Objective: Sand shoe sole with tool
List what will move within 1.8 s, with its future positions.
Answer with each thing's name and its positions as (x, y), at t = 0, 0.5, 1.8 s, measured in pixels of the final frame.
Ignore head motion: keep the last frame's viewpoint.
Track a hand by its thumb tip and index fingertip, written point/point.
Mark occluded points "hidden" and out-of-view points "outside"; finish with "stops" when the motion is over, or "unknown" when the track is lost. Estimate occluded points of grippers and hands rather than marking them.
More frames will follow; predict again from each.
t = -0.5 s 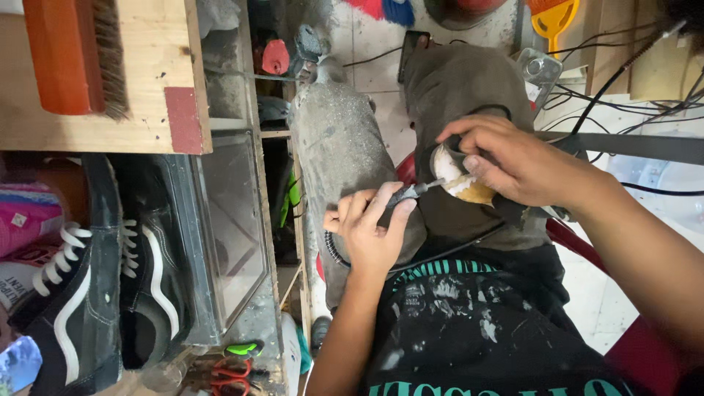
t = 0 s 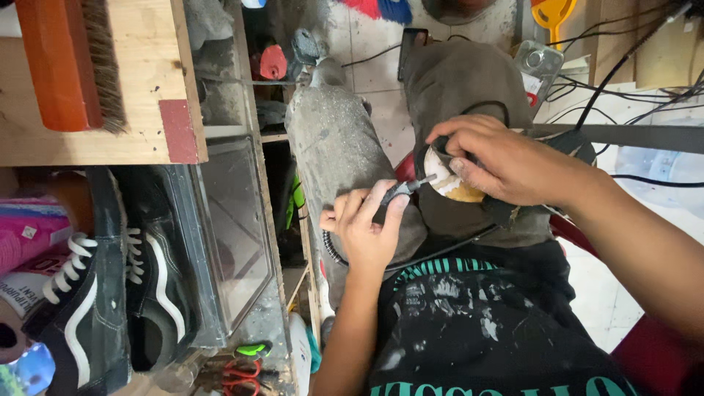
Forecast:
right hand: (456, 165)/(460, 169) (442, 172)/(449, 169) (451, 168)/(460, 173)

